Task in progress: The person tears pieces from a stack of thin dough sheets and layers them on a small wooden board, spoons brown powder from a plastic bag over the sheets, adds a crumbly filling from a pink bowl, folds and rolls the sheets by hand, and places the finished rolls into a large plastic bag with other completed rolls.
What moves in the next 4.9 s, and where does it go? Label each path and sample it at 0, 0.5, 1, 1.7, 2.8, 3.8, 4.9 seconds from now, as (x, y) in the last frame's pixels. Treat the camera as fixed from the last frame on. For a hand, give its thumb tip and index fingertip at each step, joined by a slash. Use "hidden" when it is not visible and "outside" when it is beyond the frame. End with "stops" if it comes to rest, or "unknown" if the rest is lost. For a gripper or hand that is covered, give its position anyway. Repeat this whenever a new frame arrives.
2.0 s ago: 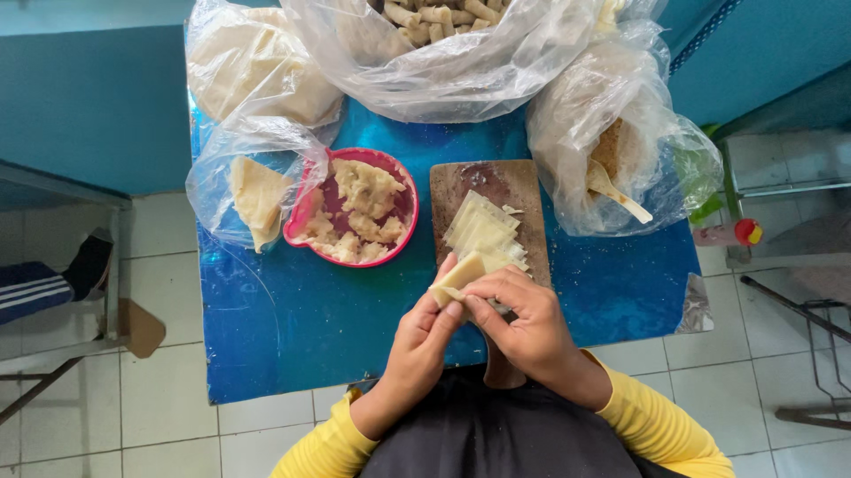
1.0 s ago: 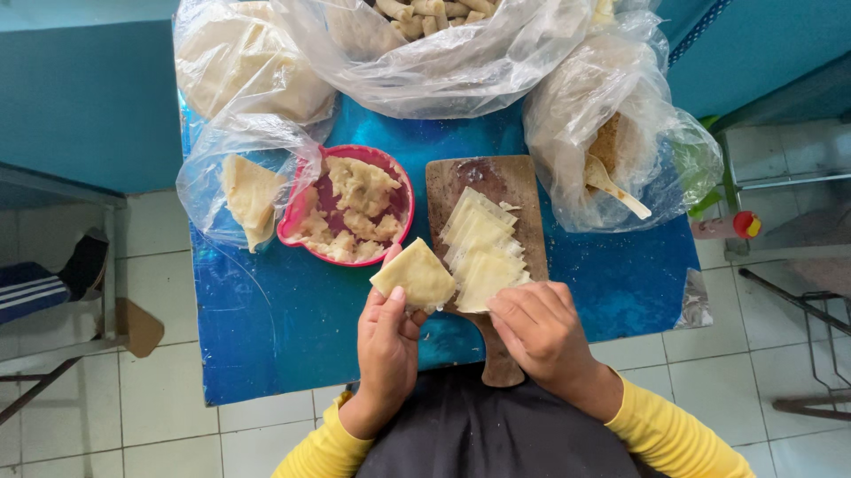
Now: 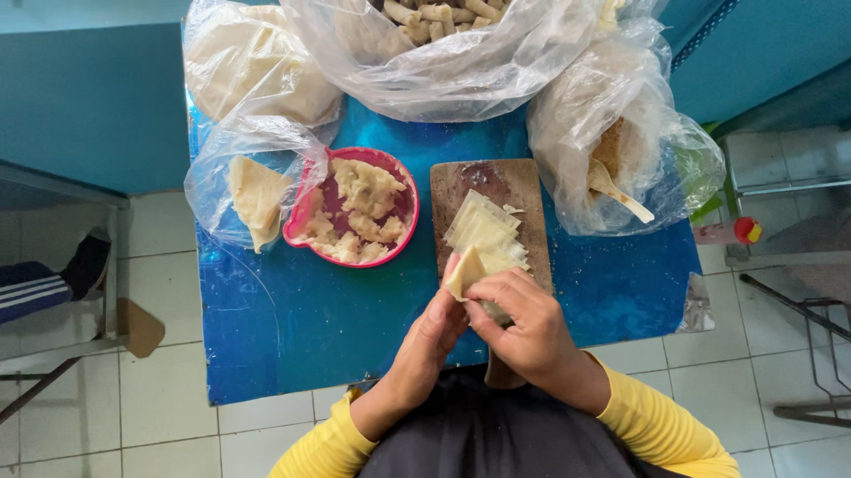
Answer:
thin stack of dough sheets: (464, 275) (463, 281) (461, 285) (425, 276) (469, 302) (416, 299) (416, 307)
small clear plastic bag: (253, 175) (253, 175) (253, 175) (253, 175) (253, 175) (253, 175) (237, 129)
single thin dough sheet: hidden hidden hidden hidden (494, 281) (494, 304) (496, 317)
left hand: (437, 305)/(454, 261) (456, 306)/(461, 266) (446, 304)/(451, 259) (405, 295)/(403, 247) (450, 317)/(452, 269) (388, 314)/(393, 266) (239, 115)/(231, 81)
right hand: (470, 307)/(472, 293) (479, 307)/(476, 300) (538, 256)/(512, 252) (507, 331)/(500, 313) (515, 290)/(511, 286) (513, 341)/(493, 321) (431, 300)/(420, 283)

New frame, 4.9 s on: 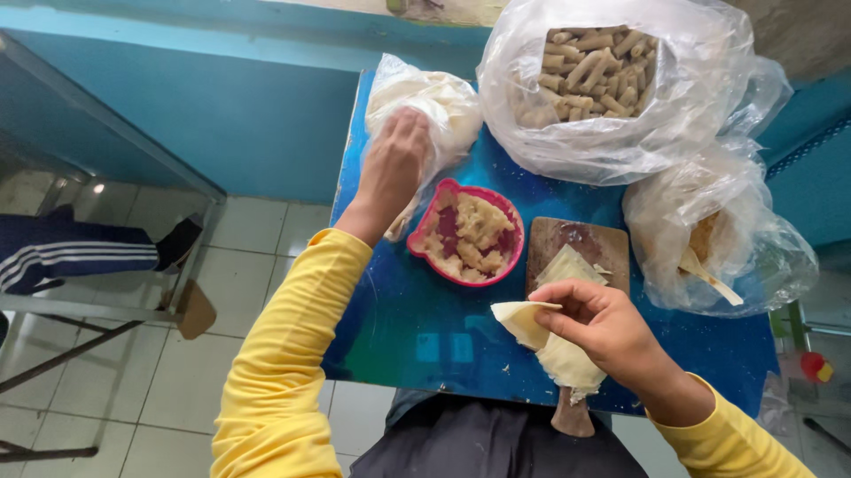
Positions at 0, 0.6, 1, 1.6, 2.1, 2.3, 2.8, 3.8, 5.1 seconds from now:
thin stack of dough sheets: (524, 321) (544, 299) (573, 308) (523, 299) (499, 337) (482, 307) hidden hidden hidden
thick wedge-shaped stack of dough sheets: (398, 223) (399, 209) (399, 200) (399, 208) (428, 263) (458, 296) (396, 190) (421, 196) (421, 196)
small clear plastic bag: (408, 153) (405, 141) (418, 161) (402, 178) (414, 189) (414, 189) (381, 208) (413, 189) (401, 201)
left hand: (418, 143)/(423, 118) (442, 126)/(411, 132) (423, 159)/(416, 150) (411, 216)/(390, 196) (424, 283)/(418, 248) (465, 313)/(460, 282) (362, 172)/(350, 130) (390, 208)/(391, 186) (471, 284)/(439, 243)
right hand: (540, 318)/(530, 302) (563, 306)/(553, 290) (591, 313)/(582, 295) (546, 304)/(533, 287) (529, 325)/(519, 309) (490, 307)/(490, 269) (407, 206)/(405, 154) (529, 222)/(503, 209) (489, 292)/(448, 247)

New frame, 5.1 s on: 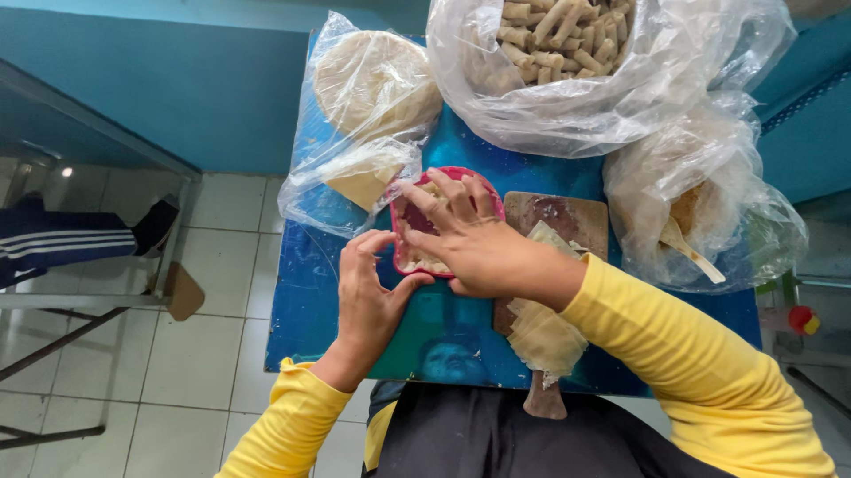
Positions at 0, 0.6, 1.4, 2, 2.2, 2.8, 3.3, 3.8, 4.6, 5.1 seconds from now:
right hand: (452, 281)/(403, 236) (426, 294)/(409, 269) (447, 280)/(419, 270) (429, 267)/(419, 266) (434, 273)/(415, 268) (424, 276)/(413, 273) (437, 267)/(420, 262) (439, 276)/(420, 272) (427, 274)/(420, 271) (496, 265)/(464, 263)

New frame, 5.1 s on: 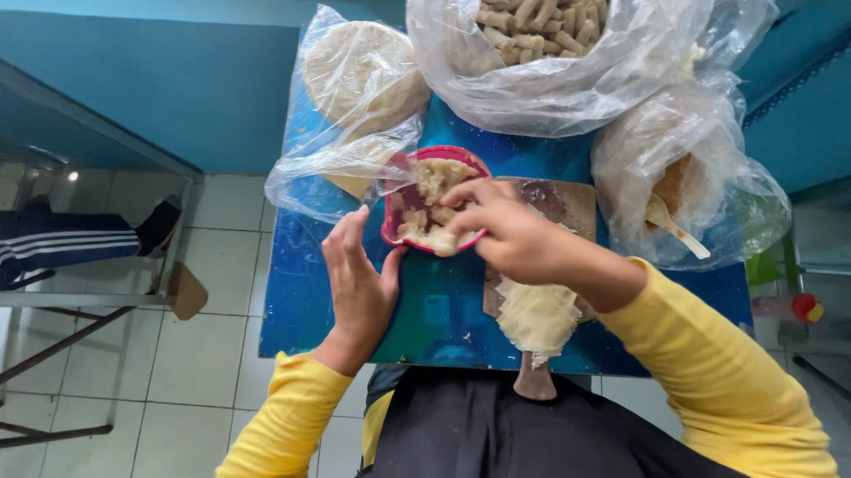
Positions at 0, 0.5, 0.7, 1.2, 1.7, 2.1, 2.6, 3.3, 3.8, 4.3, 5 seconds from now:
left hand: (401, 253)/(368, 214) (522, 319)/(517, 267) (527, 316)/(515, 262) (515, 305)/(508, 248) (514, 303)/(506, 245) (513, 300)/(504, 242) (510, 298)/(503, 239) (512, 299)/(504, 239) (507, 300)/(496, 241) (505, 302)/(491, 250) (507, 303)/(493, 255)
right hand: (479, 243)/(447, 242) (592, 317)/(543, 294) (598, 316)/(565, 287) (590, 298)/(534, 287) (568, 246)/(526, 224) (584, 235)/(536, 211) (592, 237)/(540, 217) (582, 207)/(543, 178) (513, 223)/(480, 198) (470, 244)/(458, 232) (471, 255)/(455, 236)

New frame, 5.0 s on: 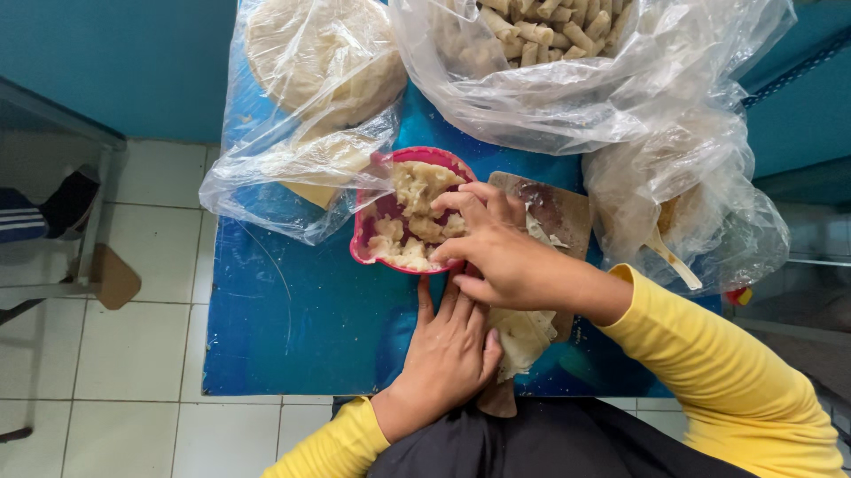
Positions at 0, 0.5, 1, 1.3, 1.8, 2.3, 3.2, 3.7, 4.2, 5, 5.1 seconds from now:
right hand: (458, 286)/(440, 265) (559, 266)/(521, 240) (573, 261)/(532, 235) (577, 229)/(538, 198) (574, 298)/(515, 275) (573, 294)/(517, 282) (560, 358)/(518, 312) (587, 310)/(537, 290) (592, 298)/(539, 270) (582, 259)/(535, 230) (581, 253)/(534, 222)

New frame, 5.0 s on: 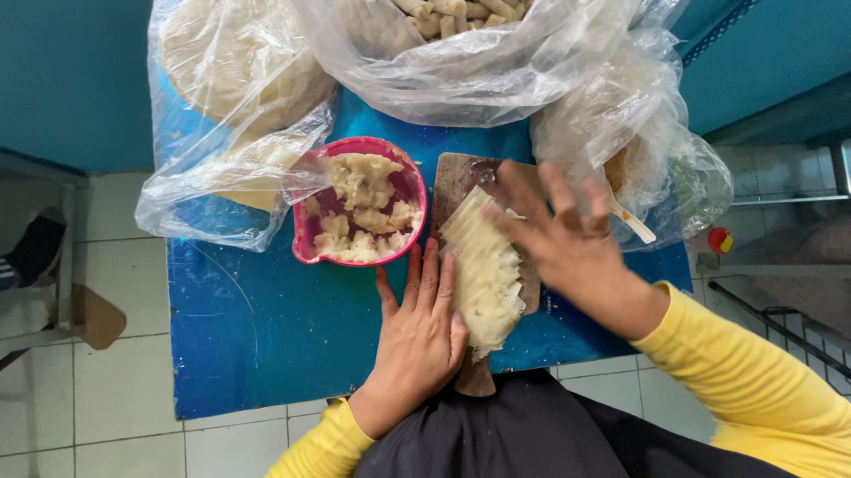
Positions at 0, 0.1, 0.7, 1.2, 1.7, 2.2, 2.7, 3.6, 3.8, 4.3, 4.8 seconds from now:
left hand: (457, 316)/(445, 254) (457, 315)/(444, 253) (455, 315)/(443, 253) (460, 321)/(450, 262) (462, 329)/(447, 274) (462, 331)/(444, 276) (461, 330)/(443, 275) (476, 346)/(456, 283) (496, 416)/(483, 322) (502, 398)/(482, 307) (505, 392)/(479, 308)
right hand: (535, 228)/(480, 206) (533, 222)/(479, 197) (505, 359)/(481, 315) (548, 319)/(496, 293) (559, 299)/(522, 266) (556, 340)/(534, 302) (562, 333)/(513, 303) (520, 273)/(501, 234) (520, 339)/(512, 290) (544, 346)/(502, 322) (549, 316)/(510, 324)

